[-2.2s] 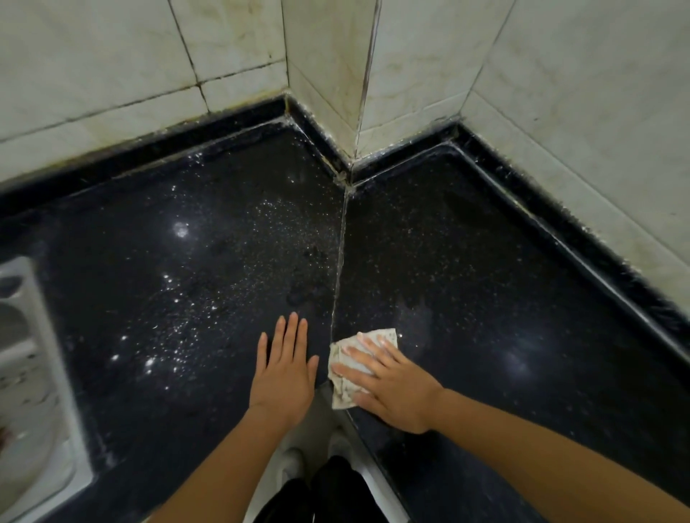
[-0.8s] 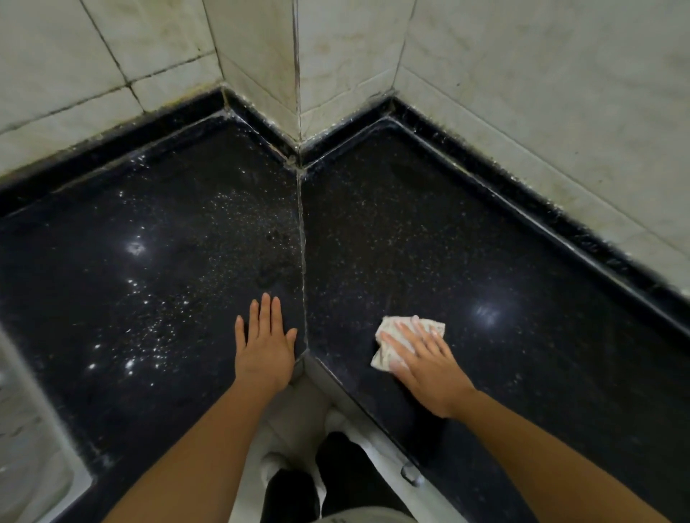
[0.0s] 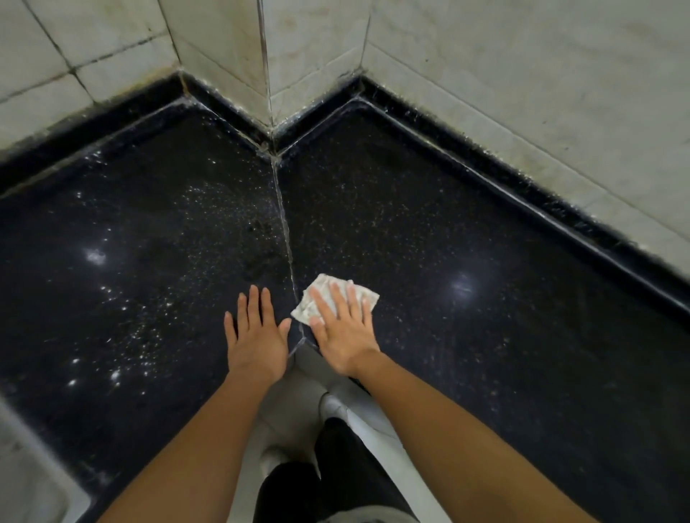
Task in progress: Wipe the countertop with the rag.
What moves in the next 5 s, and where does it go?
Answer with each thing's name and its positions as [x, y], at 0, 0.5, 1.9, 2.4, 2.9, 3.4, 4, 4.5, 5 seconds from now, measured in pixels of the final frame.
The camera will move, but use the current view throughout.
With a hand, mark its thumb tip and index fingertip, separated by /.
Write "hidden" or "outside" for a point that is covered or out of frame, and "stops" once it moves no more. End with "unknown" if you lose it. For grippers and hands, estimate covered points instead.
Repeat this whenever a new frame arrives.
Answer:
white rag: [333, 301] [484, 344] [289, 225] [239, 167] [217, 154] [227, 157] [183, 120] [192, 149] [152, 131]
left hand: [284, 313]/[259, 286] [282, 316]/[258, 288] [198, 260]/[161, 238] [120, 226]/[48, 226] [118, 225]/[49, 224] [117, 223]/[47, 224] [116, 220]/[45, 222] [115, 219]/[46, 221] [111, 218]/[42, 220]
right hand: [316, 316]/[316, 286] [464, 345]/[477, 324] [275, 237]/[272, 213] [230, 178]/[220, 158] [207, 167]/[199, 149] [219, 170]/[211, 151] [168, 132]/[166, 115] [186, 162]/[171, 147] [130, 140]/[138, 119]

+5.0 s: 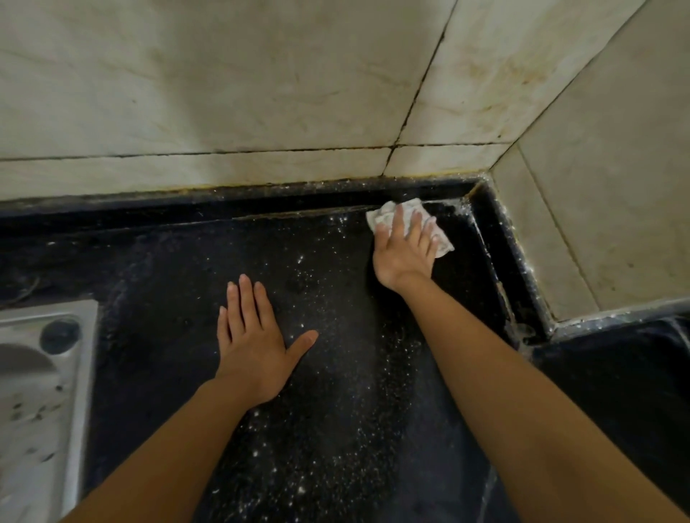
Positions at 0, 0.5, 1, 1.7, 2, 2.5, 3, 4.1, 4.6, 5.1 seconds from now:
white rag: [409, 226] [391, 263] [440, 280] [405, 423] [395, 311] [376, 322] [356, 389] [363, 314] [371, 232] [244, 257]
left hand: [315, 326]/[253, 279] [317, 329]/[256, 278] [318, 331]/[256, 279] [257, 372]/[181, 317] [256, 372]/[182, 316] [258, 371]/[183, 314] [258, 371]/[183, 314] [258, 368]/[181, 313] stops
right hand: [383, 226]/[403, 204] [377, 275]/[370, 243] [417, 290]/[423, 259] [388, 451]/[371, 401] [376, 323]/[373, 287] [354, 341]/[349, 301] [347, 419]/[323, 379] [350, 335]/[336, 299] [346, 231]/[367, 210] [226, 279]/[219, 243]

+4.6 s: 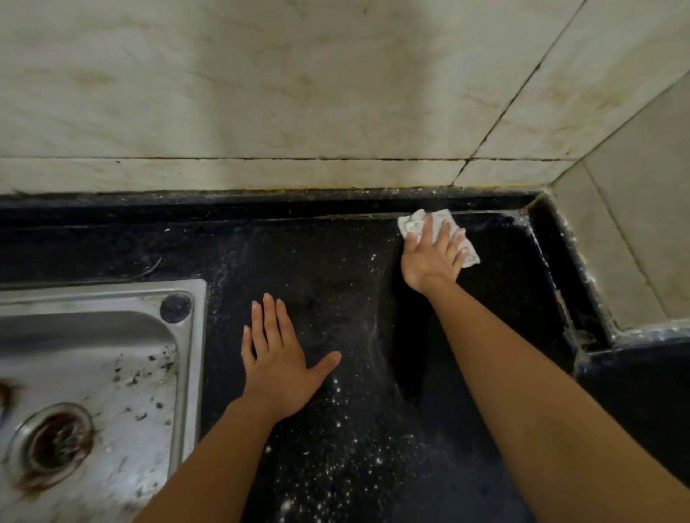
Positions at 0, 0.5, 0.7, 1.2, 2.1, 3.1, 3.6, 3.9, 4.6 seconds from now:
white rag: [437, 236] [325, 252] [352, 245] [461, 264] [280, 268] [271, 306] [361, 331] [475, 380] outside
left hand: [341, 347]/[273, 297] [342, 347]/[275, 296] [342, 348]/[275, 294] [336, 348]/[277, 296] [210, 375]/[170, 343] [216, 374]/[177, 341] [215, 377]/[181, 342] [217, 396]/[182, 358] outside/[180, 505]
right hand: [414, 234]/[433, 216] [310, 270]/[303, 238] [341, 259]/[332, 229] [437, 264]/[452, 242] [267, 287]/[255, 257] [249, 326]/[245, 290] [342, 354]/[339, 316] [449, 393]/[456, 354] outside

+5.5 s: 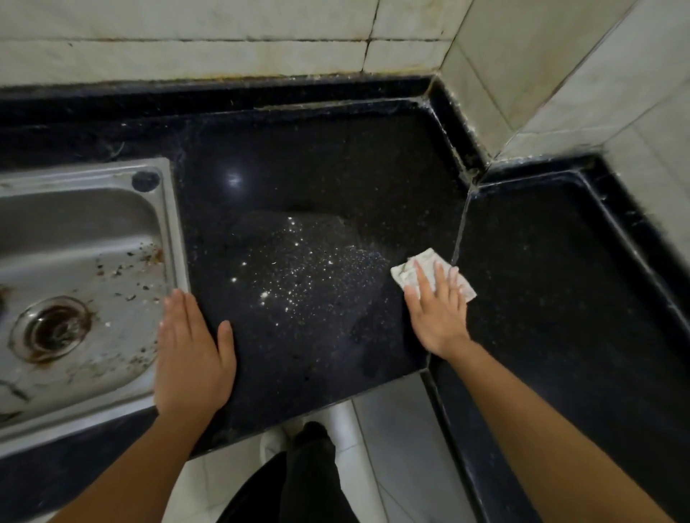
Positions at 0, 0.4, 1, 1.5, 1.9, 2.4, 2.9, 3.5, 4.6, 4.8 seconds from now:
white rag: [432, 277] [353, 332] [396, 218] [343, 322] [359, 243] [348, 214] [326, 305] [313, 192] [276, 182] [265, 222]
right hand: [410, 286]/[418, 260] [339, 355]/[327, 319] [375, 221]/[386, 201] [327, 350]/[321, 312] [346, 260]/[342, 232] [331, 229]/[331, 205] [320, 333]/[301, 304] [293, 208]/[296, 184] [256, 200]/[256, 176] [254, 246]/[242, 219]

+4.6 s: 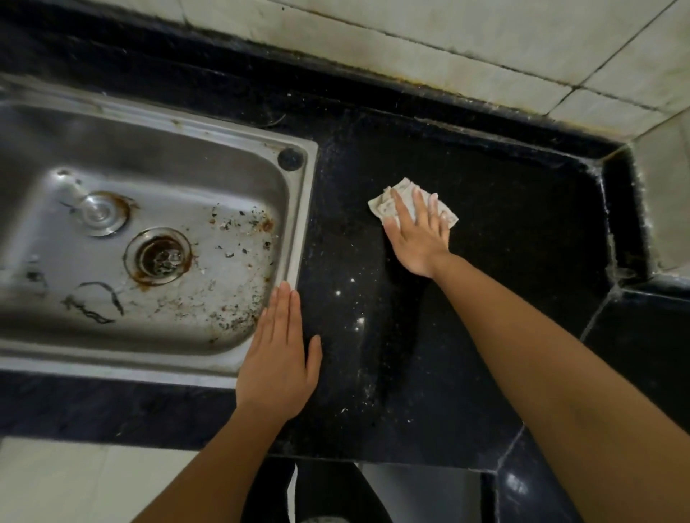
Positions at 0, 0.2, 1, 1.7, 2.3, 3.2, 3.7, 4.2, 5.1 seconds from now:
white rag: [412, 207] [388, 247] [371, 204] [343, 295] [467, 424] [336, 295] [341, 212] [319, 381] [435, 394]
left hand: [316, 336]/[289, 291] [316, 335]/[291, 289] [314, 334]/[288, 290] [294, 330]/[278, 291] [266, 359]/[261, 310] [259, 363]/[265, 310] [263, 363]/[268, 310] [272, 359]/[269, 312] [272, 360]/[268, 311]
right hand: [386, 219]/[393, 192] [368, 268]/[366, 234] [351, 221]/[351, 192] [322, 316]/[319, 278] [434, 415]/[461, 388] [312, 304]/[317, 268] [314, 220]/[328, 193] [286, 402]/[305, 355] [404, 392]/[430, 364]

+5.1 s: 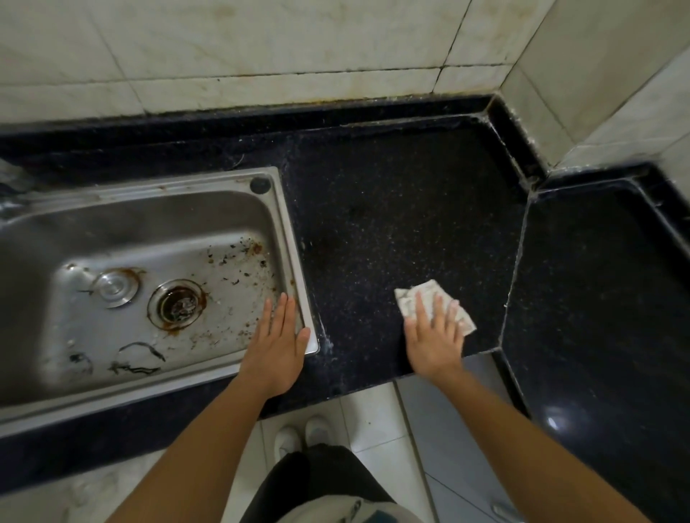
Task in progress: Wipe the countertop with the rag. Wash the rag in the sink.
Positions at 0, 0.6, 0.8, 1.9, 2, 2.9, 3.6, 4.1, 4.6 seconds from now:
white rag: [433, 307] [320, 239] [311, 206] [346, 354] [314, 330] [59, 235] [83, 240] stops
small chrome faucet handle: [14, 204] [14, 204] [14, 204] [14, 204] [14, 204] outside stops
left hand: [306, 325]/[288, 296] [304, 323]/[287, 292] [304, 323]/[286, 291] [289, 350]/[274, 320] [271, 339]/[251, 316] [5, 191]/outside [28, 228]/[33, 210] [68, 231]/[78, 233] [67, 211]/[102, 225]
right hand: [411, 314]/[422, 290] [305, 253]/[302, 230] [298, 221]/[295, 200] [344, 363]/[319, 349] [327, 335]/[306, 317] [63, 230]/[71, 226] [82, 227]/[81, 226] [100, 225]/[106, 226] [88, 216]/[82, 242]

